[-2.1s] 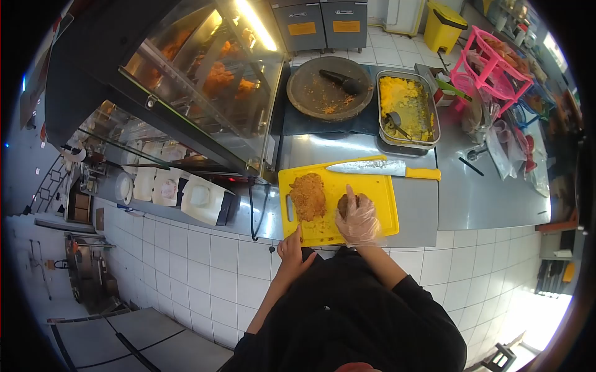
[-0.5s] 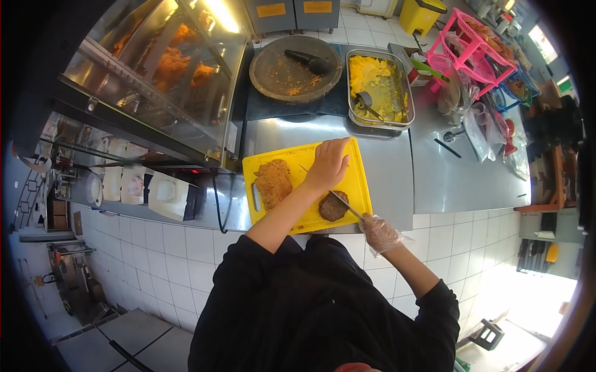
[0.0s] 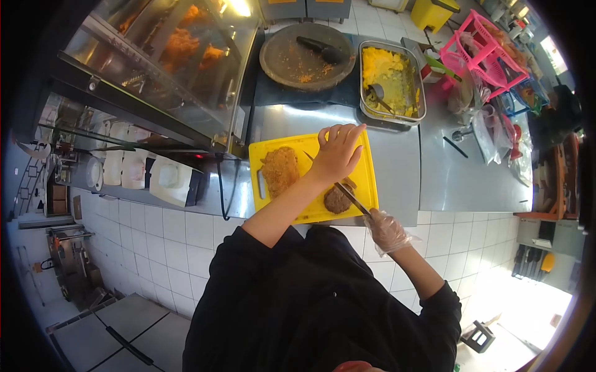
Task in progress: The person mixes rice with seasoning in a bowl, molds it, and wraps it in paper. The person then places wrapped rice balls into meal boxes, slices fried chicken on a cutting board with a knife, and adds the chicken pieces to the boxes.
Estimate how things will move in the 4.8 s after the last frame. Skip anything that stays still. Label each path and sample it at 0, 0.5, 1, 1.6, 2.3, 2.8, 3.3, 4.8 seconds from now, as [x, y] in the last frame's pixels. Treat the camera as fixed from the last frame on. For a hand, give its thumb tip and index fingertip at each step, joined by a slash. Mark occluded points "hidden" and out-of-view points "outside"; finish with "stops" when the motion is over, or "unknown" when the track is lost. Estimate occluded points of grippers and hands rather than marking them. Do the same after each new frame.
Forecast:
large knife with yellow handle: [352, 198] [347, 200] [339, 206] [365, 155] [362, 153] [362, 153] [362, 153] [322, 197]
brown meat patty: [339, 197] [339, 197] [339, 197] [339, 197] [324, 194] [165, 196] [182, 181] [182, 181]
breaded fried chicken fillet: [280, 170] [280, 170] [280, 170] [280, 170] [280, 170] [280, 170] [276, 164] [323, 189]
left hand: [357, 152]/[361, 131] [354, 157]/[357, 136] [350, 165]/[350, 143] [284, 215]/[273, 198] [263, 238]/[262, 230] [209, 242]/[209, 238] [176, 221]/[175, 217] [310, 146]/[312, 131]
right hand: [366, 221]/[371, 218] [362, 220]/[364, 217] [356, 228]/[356, 222] [368, 182]/[385, 164] [318, 200]/[319, 187] [169, 208]/[160, 201] [251, 176]/[252, 150] [336, 211]/[338, 207]

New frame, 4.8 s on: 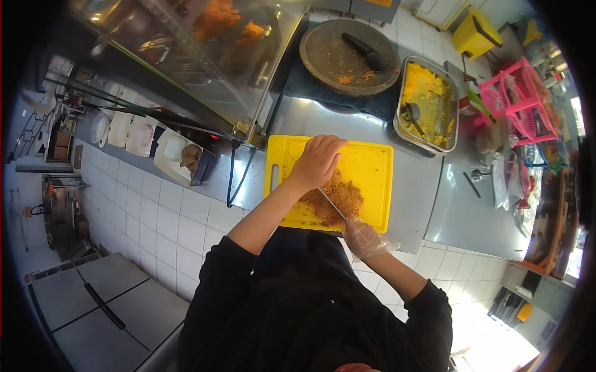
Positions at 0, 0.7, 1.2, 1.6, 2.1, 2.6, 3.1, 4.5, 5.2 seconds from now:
large knife with yellow handle: [335, 207] [340, 202] [339, 199] [345, 199] [345, 197] [349, 196] [359, 194] [318, 210] [302, 205]
left hand: [338, 156]/[343, 140] [347, 151]/[351, 129] [353, 150]/[356, 130] [358, 144]/[364, 125] [357, 145]/[365, 126] [361, 141]/[365, 132] [370, 139]/[378, 129] [329, 152]/[329, 134] [309, 145]/[305, 127]
right hand: [346, 225]/[349, 221] [350, 227]/[352, 220] [347, 218]/[353, 212] [354, 220]/[356, 216] [354, 220]/[355, 210] [358, 218]/[359, 212] [368, 218]/[369, 214] [330, 217]/[322, 221] [315, 224]/[319, 227]

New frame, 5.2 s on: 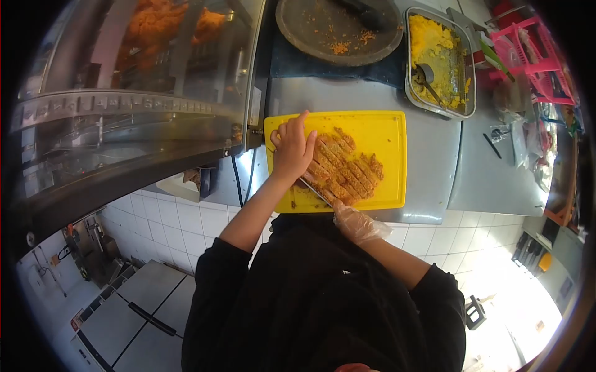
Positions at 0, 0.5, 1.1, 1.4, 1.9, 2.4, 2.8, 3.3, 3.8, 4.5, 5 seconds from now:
large knife with yellow handle: [319, 194] [392, 155] [397, 153] stops
breaded fried chicken fillet: [358, 179] [358, 179] [347, 186] [358, 185] [137, 193] [143, 168] stops
breaded fried chicken fillet: [327, 156] [327, 156] [327, 156] [327, 156] [327, 156] [327, 156] [322, 160] [321, 146] [339, 138] [329, 177] [104, 172]
left hand: [313, 135]/[305, 114] [273, 176]/[262, 158] [275, 243]/[271, 234] [244, 247]/[243, 240] [160, 258]/[158, 255] [180, 262]/[180, 260] [159, 234]/[159, 232] [186, 224]/[188, 222] [170, 218]/[172, 217] [124, 210]/[125, 208] [104, 189]/[104, 186]
right hand: [336, 213]/[340, 214] [391, 180]/[399, 169] [328, 202]/[352, 170] [345, 187]/[357, 177] [127, 207]/[129, 189] [131, 189]/[130, 185] [277, 198]/[282, 162] [289, 167]/[302, 149] [315, 145]/[324, 136] [300, 172]/[311, 166] [104, 182]/[103, 178]

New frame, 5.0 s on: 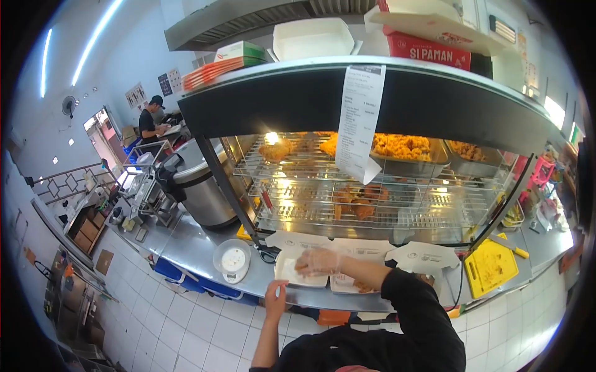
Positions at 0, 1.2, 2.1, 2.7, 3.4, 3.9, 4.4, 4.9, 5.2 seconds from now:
breaded fried chicken fillet: [307, 267] [320, 273] stops
long white paper receipt: [359, 123] [359, 123] [418, 119] [422, 304] hidden hidden hidden [369, 336] [369, 336]
left hand: [282, 288]/[285, 285] [263, 194]/[219, 185] [372, 143]/[336, 105] [390, 313]/[398, 294] [327, 276]/[317, 263] [277, 289]/[258, 266] [280, 253]/[263, 246] [324, 369]/[326, 359] [356, 349]/[356, 341]
right hand: [308, 277]/[302, 273] [388, 278]/[399, 275] [378, 279]/[381, 273] [380, 280]/[381, 274] [391, 276]/[396, 270] [275, 272]/[280, 248] [353, 333]/[351, 327] outside outside

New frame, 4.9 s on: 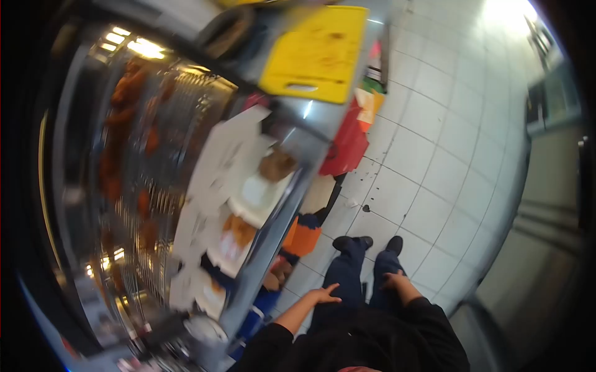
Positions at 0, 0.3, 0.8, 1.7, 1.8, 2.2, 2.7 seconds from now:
brown meat patty: [277, 165] [277, 165] [277, 165] [277, 165] [278, 164] [311, 128] outside
breaded fried chicken fillet: [239, 229] [239, 229] [239, 229] [239, 229] [241, 227] [258, 228] outside
breaded fried chicken fillet: [217, 284] [217, 284] [217, 284] [217, 284] [219, 278] [250, 208] [329, 63]
white cardboard meal box: [263, 179] hidden hidden [265, 174] [269, 173] [297, 139] outside
white cardboard meal box: [232, 238] hidden hidden [231, 239] [234, 236] [245, 244] outside
white cardboard meal box: [207, 291] hidden hidden [208, 293] [211, 288] [204, 281] [315, 75]
long white paper receipt: [352, 202] [352, 202] [367, 212] hidden hidden hidden hidden
left hand: [342, 300]/[337, 284] [355, 227]/[348, 222] [363, 214]/[359, 204] [206, 304]/[210, 308] [208, 295]/[208, 300] [212, 276]/[203, 273] [292, 91]/[286, 93]
right hand: [379, 290]/[384, 276] [387, 291]/[390, 277] [385, 282]/[389, 279] [246, 218]/[252, 211] [253, 217]/[255, 210] [284, 204]/[277, 190] outside

